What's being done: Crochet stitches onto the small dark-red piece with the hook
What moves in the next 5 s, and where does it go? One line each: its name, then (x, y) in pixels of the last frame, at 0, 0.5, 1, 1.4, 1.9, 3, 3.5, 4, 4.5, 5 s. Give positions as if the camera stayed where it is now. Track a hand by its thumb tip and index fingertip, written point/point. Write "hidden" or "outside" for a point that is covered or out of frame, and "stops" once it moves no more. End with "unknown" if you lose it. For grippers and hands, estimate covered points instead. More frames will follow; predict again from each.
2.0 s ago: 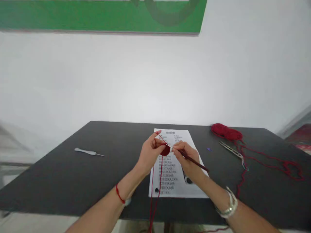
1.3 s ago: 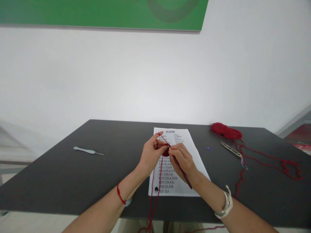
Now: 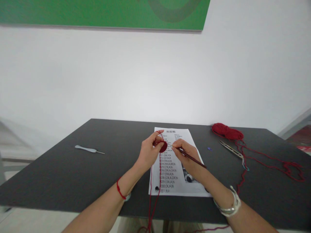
small dark-red crochet piece: (163, 147) (169, 150) (168, 149) (166, 149) (163, 151) (167, 151) (170, 150) (167, 151) stops
crochet hook with dark-red handle: (188, 156) (192, 150) (193, 151) (196, 149) (197, 148) (194, 145) (193, 145) (196, 149) (194, 155) (191, 145)
left hand: (164, 144)/(166, 138) (174, 145)/(172, 136) (171, 144)/(170, 136) (171, 144)/(170, 137) (169, 148)/(171, 142) (173, 148)/(171, 141) (174, 147)/(165, 125) (172, 147)/(162, 127) stops
right hand: (173, 148)/(174, 151) (175, 146)/(178, 149) (177, 146)/(178, 147) (180, 146)/(182, 147) (182, 148)/(184, 149) (182, 143)/(184, 145) (180, 141)/(183, 144) (179, 146)/(182, 149) (177, 148)/(179, 152) (178, 141)/(182, 146)

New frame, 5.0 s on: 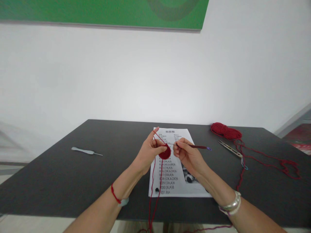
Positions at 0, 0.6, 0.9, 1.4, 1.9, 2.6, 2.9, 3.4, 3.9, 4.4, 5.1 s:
small dark-red crochet piece: (165, 152) (165, 152) (165, 153) (166, 154) (166, 150) (164, 149) (167, 152) (166, 152) (161, 153) (158, 156) (167, 154)
crochet hook with dark-red handle: (189, 146) (192, 153) (187, 165) (183, 164) (188, 152) (191, 147) (188, 147) (189, 155) (192, 149) (193, 151) (189, 146)
left hand: (169, 147)/(159, 129) (168, 147)/(160, 130) (169, 147)/(160, 130) (171, 149)/(161, 131) (170, 146)/(159, 128) (166, 145)/(162, 128) (171, 148)/(164, 130) (169, 148)/(166, 134) (166, 149)/(166, 132) (163, 155)/(170, 138) (173, 151)/(168, 131)
right hand: (176, 142)/(180, 146) (176, 148)/(178, 152) (173, 154)/(173, 157) (171, 153)/(169, 158) (173, 147)/(174, 149) (176, 145)/(179, 148) (175, 144)/(178, 147) (173, 149)/(174, 149) (178, 147)/(179, 148) (178, 152)/(180, 151) (177, 144)/(180, 147)

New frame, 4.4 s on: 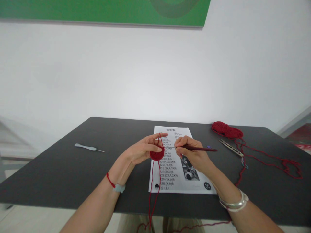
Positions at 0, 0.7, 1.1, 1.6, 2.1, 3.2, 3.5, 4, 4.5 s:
small dark-red crochet piece: (157, 153) (166, 151) (169, 151) (170, 152) (165, 149) (164, 147) (165, 151) (164, 145) (162, 145)
crochet hook with dark-red handle: (192, 148) (188, 143) (189, 146) (190, 146) (192, 144) (183, 162) (182, 166) (188, 147) (187, 148)
left hand: (163, 152)/(169, 136) (172, 148)/(168, 129) (173, 147)/(167, 129) (172, 148)/(169, 130) (169, 145)/(163, 128) (167, 143)/(160, 128) (169, 147)/(165, 133) (166, 141)/(157, 125) (163, 142)/(162, 127)
right hand: (177, 149)/(178, 148) (176, 141)/(179, 145) (173, 148)/(176, 144) (174, 149)/(176, 146) (178, 143)/(181, 145) (171, 151)/(169, 155) (169, 154)/(166, 159) (174, 142)/(176, 145) (173, 143)/(174, 147)

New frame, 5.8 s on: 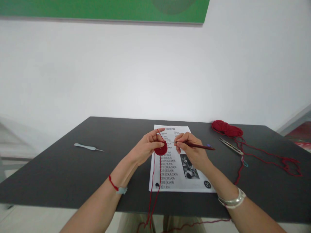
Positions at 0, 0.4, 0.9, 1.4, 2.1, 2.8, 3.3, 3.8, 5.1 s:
small dark-red crochet piece: (161, 148) (158, 151) (161, 150) (167, 149) (159, 162) (161, 164) (160, 166) (160, 164) (166, 147)
crochet hook with dark-red handle: (191, 145) (192, 148) (186, 143) (187, 144) (178, 156) (177, 152) (177, 153) (176, 152) (187, 134)
left hand: (166, 145)/(166, 130) (163, 150)/(169, 136) (168, 147)/(170, 134) (172, 145)/(167, 133) (163, 155)/(158, 144) (162, 159)/(161, 146) (160, 161)/(161, 148) (161, 158)/(160, 146) (169, 140)/(164, 129)
right hand: (177, 144)/(180, 144) (177, 149)/(180, 148) (177, 143)/(180, 144) (176, 141)/(177, 143) (163, 155)/(164, 156) (165, 155)/(167, 157) (163, 155)/(166, 158) (162, 154)/(165, 157) (175, 136)/(178, 138)

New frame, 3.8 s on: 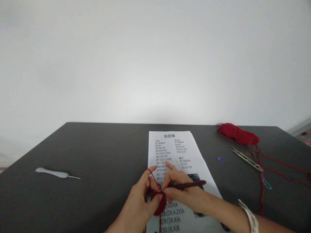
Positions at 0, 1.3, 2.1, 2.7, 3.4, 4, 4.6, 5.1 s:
small dark-red crochet piece: (159, 203) (167, 179) (166, 178) (168, 182) (163, 173) (162, 173) (168, 181) (164, 179)
crochet hook with dark-red handle: (183, 186) (200, 163) (204, 178) (194, 205) (193, 208) (201, 184) (190, 214) (203, 178)
left hand: (161, 194)/(159, 169) (173, 171)/(163, 146) (170, 170)/(160, 148) (174, 174)/(162, 151) (166, 167)/(156, 144) (164, 168)/(163, 147) (174, 174)/(165, 150) (169, 173)/(163, 147)
right hand: (162, 190)/(167, 196) (181, 165)/(186, 167) (180, 171)/(184, 177) (174, 180)/(174, 192) (174, 183)/(174, 194) (179, 178)/(182, 183) (175, 181)/(169, 189) (182, 175)/(185, 175)

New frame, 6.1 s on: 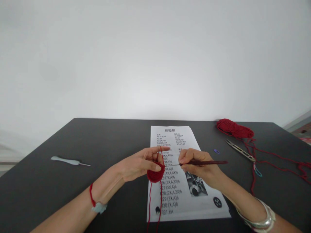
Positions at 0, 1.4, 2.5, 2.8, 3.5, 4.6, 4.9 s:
small dark-red crochet piece: (156, 172) (164, 169) (165, 169) (165, 168) (166, 171) (162, 164) (161, 164)
crochet hook with dark-red handle: (197, 163) (198, 169) (197, 185) (195, 186) (189, 188) (196, 196) (197, 162)
left hand: (162, 171)/(171, 150) (168, 163)/(163, 142) (168, 162)/(160, 143) (166, 161)/(159, 142) (171, 165)/(164, 144) (162, 160)/(165, 142) (162, 160)/(165, 143)
right hand: (182, 167)/(185, 167) (179, 164)/(182, 169) (178, 168)/(179, 175) (177, 169)/(177, 176) (173, 171)/(170, 176) (176, 175)/(175, 186) (179, 161)/(182, 166)

